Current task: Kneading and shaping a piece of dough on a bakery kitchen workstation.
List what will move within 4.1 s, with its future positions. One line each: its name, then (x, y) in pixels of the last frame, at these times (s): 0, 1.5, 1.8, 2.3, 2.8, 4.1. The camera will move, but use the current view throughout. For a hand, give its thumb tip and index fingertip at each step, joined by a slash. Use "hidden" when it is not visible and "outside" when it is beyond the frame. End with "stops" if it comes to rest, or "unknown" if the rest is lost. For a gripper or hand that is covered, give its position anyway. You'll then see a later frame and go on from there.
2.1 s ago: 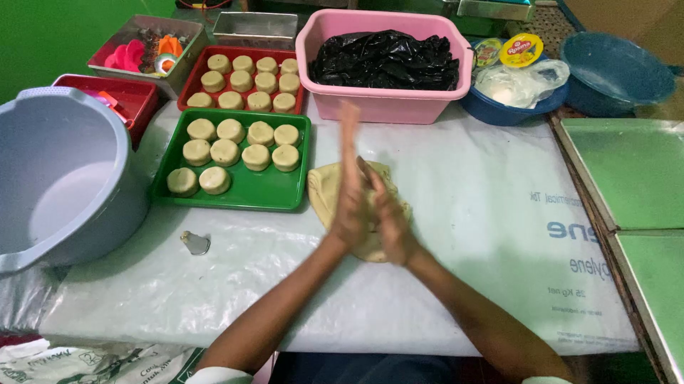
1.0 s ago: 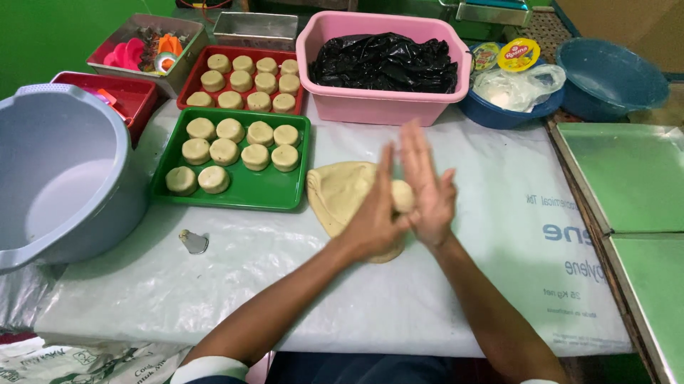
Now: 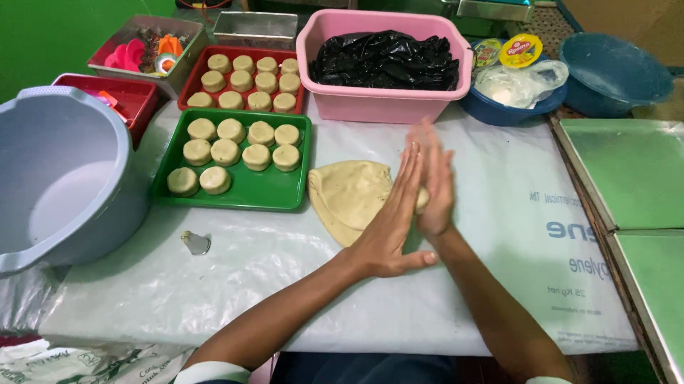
small round dough piece: (422, 198) (377, 166) (375, 171) (372, 174) (375, 173) (374, 183)
left hand: (441, 265)/(422, 159) (386, 167)/(358, 137) (374, 165)/(355, 131) (383, 172)/(370, 131) (382, 178)/(371, 137) (375, 167)/(374, 147)
right hand: (456, 153)/(429, 120) (369, 180)/(368, 151) (362, 188)/(362, 147) (363, 190)/(361, 144) (360, 193)/(359, 153) (354, 192)/(364, 171)

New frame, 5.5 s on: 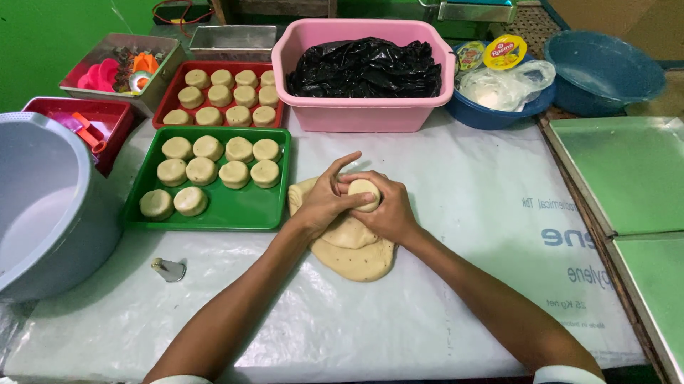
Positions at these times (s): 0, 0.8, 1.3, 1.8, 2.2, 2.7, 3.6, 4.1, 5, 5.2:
small round dough piece: (363, 195) (363, 198) (361, 190) (349, 189) (351, 188) (353, 190) (346, 191) (357, 189) (362, 191) (365, 194)
left hand: (370, 198)/(359, 153) (361, 184)/(354, 154) (370, 196)/(362, 153) (371, 195)/(362, 151) (375, 203)/(359, 153) (377, 205)/(364, 152) (343, 165)/(352, 150) (367, 184)/(354, 151) (368, 206)/(356, 156) (374, 207)/(361, 153)
right hand: (347, 210)/(346, 180) (337, 210)/(342, 174) (345, 204)/(348, 170) (345, 200)/(344, 180) (357, 200)/(346, 178) (361, 199)/(345, 178) (339, 208)/(342, 173) (348, 204)/(355, 164) (350, 206)/(351, 176) (352, 207)/(354, 175)

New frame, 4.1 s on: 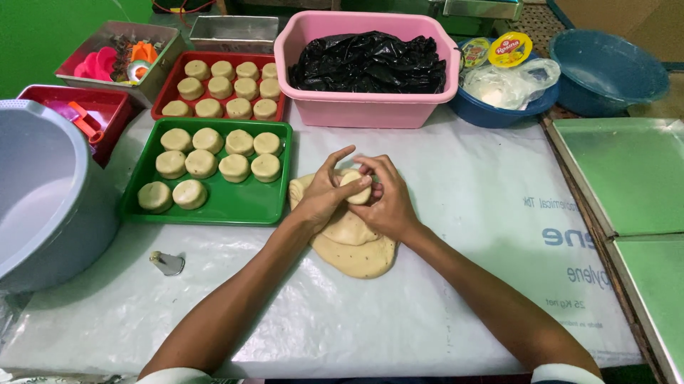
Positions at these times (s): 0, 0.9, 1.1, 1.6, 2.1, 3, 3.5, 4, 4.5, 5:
small round dough piece: (356, 187) (361, 189) (363, 192) (364, 192) (368, 190) (351, 185) (347, 186) (344, 182) (357, 175) (363, 175)
left hand: (365, 182)/(353, 148) (367, 204)/(355, 153) (373, 205)/(360, 151) (363, 182)/(355, 152) (370, 197)/(358, 154) (378, 204)/(373, 161) (376, 204)/(368, 155) (372, 199)/(365, 152) (364, 176)/(368, 157) (359, 164)/(363, 148)
right hand: (347, 201)/(354, 162) (348, 204)/(349, 174) (351, 205)/(353, 173) (343, 207)/(344, 176) (348, 200)/(355, 175) (348, 193)/(351, 179) (353, 191)/(345, 173) (347, 196)/(341, 174) (358, 183)/(360, 162) (352, 189)/(359, 156)

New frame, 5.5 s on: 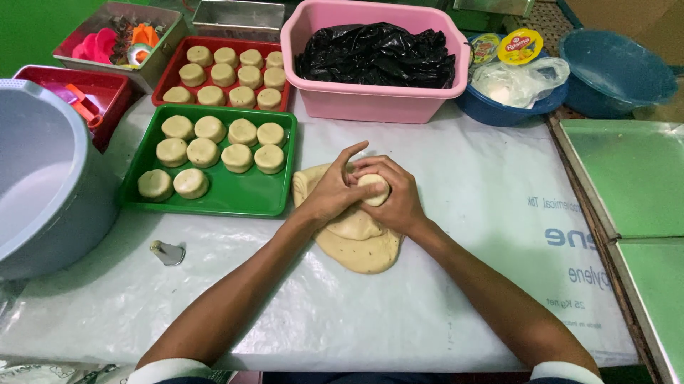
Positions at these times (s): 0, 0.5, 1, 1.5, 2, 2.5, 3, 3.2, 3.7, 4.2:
small round dough piece: (373, 189) (375, 187) (376, 183) (398, 143) (257, 175) (229, 192) stops
left hand: (381, 189)/(367, 142) (386, 202)/(371, 142) (381, 190)/(370, 142) (346, 160)/(357, 151) (383, 183)/(381, 167) (376, 184)/(373, 167) (367, 191)/(370, 157) (353, 172)/(361, 158) (369, 172)/(373, 159) (393, 196)/(390, 173)
right hand: (347, 196)/(355, 176) (350, 194)/(355, 178) (351, 191)/(356, 171) (388, 137)/(382, 125) (246, 196)/(227, 163) (213, 212)/(206, 182) (331, 203)/(327, 193) (364, 247)/(363, 225) (386, 226)/(383, 198) (388, 219)/(392, 200)

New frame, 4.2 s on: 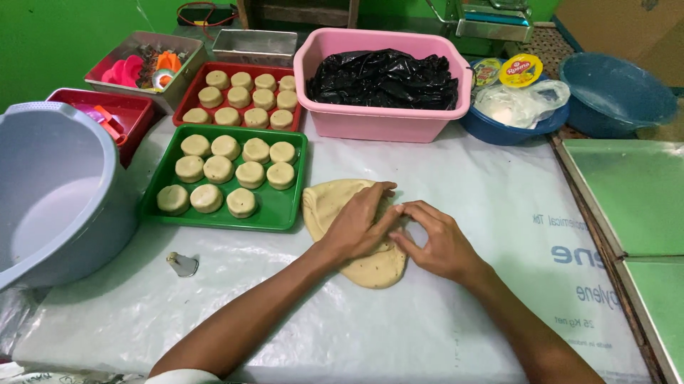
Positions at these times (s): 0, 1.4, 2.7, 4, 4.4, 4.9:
large flat slab of dough: (360, 234) (353, 228) (351, 219) (345, 213) stops
left hand: (397, 210)/(394, 189) (384, 195)/(393, 202) (384, 230)/(395, 188) (396, 260)/(401, 185) (394, 251)/(393, 184) (386, 249)/(392, 188)
right hand: (393, 233)/(397, 215) (378, 267)/(369, 258) (382, 248)/(381, 213) (402, 226)/(390, 218) (409, 228)/(391, 217) (392, 247)/(385, 205)

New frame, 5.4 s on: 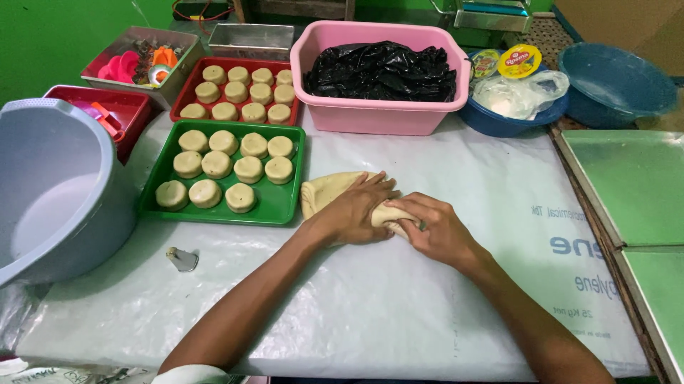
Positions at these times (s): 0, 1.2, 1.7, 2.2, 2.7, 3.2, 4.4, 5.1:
rough lump of dough: hidden hidden hidden (410, 219) (446, 201) (451, 203) (423, 190) (395, 202)
left hand: (389, 237)/(398, 194) (394, 231)/(396, 205) (393, 232)/(399, 201) (401, 238)/(399, 193) (404, 218)/(398, 215) (402, 209)/(394, 214) (400, 194)/(394, 159) (405, 185)/(408, 170)
right hand: (396, 219)/(389, 206) (415, 238)/(402, 205) (404, 233)/(397, 210) (404, 226)/(397, 212) (439, 203)/(430, 194) (453, 176)/(441, 190) (438, 191)/(421, 169) (384, 205)/(372, 201)

